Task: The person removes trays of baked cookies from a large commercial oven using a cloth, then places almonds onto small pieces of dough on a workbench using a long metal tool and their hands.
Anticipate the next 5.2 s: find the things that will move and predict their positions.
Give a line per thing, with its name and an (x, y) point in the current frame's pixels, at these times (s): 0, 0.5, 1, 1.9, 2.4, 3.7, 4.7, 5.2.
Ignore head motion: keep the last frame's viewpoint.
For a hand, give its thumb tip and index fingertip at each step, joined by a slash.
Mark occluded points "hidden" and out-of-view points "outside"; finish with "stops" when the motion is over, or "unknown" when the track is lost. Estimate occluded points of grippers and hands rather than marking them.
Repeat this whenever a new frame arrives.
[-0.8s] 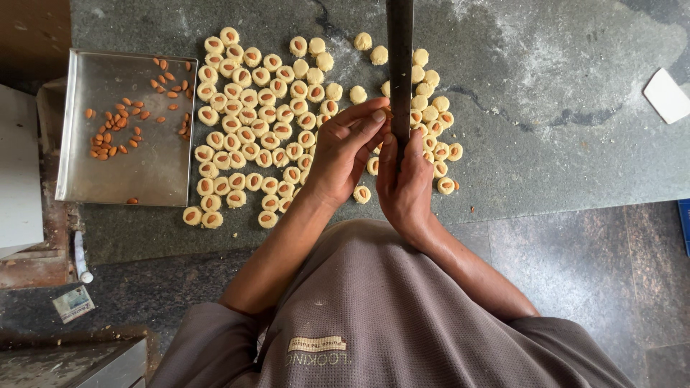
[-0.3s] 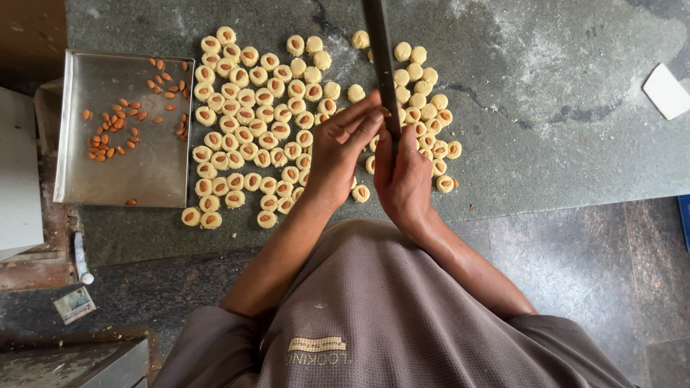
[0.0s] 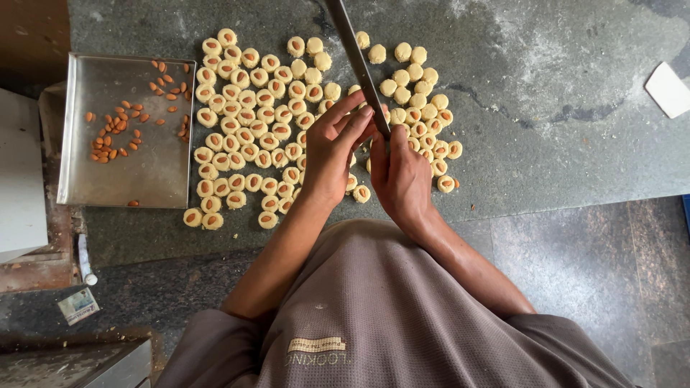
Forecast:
long knife with green handle: (363, 75) (411, 83) (428, 90) (468, 76) (470, 76) (500, 95) (359, 149) (303, 137)
left hand: (367, 112)/(368, 91) (370, 128)/(368, 106) (386, 146)/(389, 116) (385, 139)/(382, 121) (403, 110)/(399, 93) (396, 117)/(382, 99) (140, 144)/(127, 136) (110, 128)/(102, 127)
right hand: (378, 138)/(389, 146) (391, 134)/(392, 132) (397, 136)/(396, 136) (452, 103)/(455, 107) (452, 97)/(457, 99) (482, 105)/(482, 114) (350, 176)/(358, 188) (300, 175)/(308, 184)

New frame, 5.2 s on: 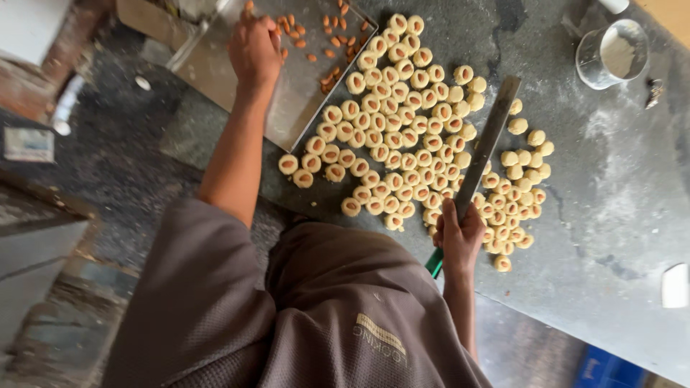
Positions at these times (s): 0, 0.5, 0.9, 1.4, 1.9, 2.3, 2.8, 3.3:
long knife with green handle: (475, 172) (488, 153) (553, 157) (587, 176) (590, 175) (591, 178) (589, 181) (592, 185)
whole almond: hidden hidden (527, 186) (552, 207) (552, 206) (550, 207) (552, 208) (553, 212)
left hand: (274, 33)/(270, 28) (396, 122)/(397, 111) (518, 186)/(527, 175) (547, 206)/(554, 195) (547, 204)/(555, 194) (546, 206)/(555, 196) (545, 211)/(557, 202) (545, 214)/(558, 205)
right hand: (448, 200)/(446, 211) (472, 196)/(460, 201) (529, 212)/(517, 218) (557, 230)/(545, 232) (558, 228)/(546, 226) (558, 228)/(549, 231) (555, 231)/(550, 234) (554, 234)/(549, 238)

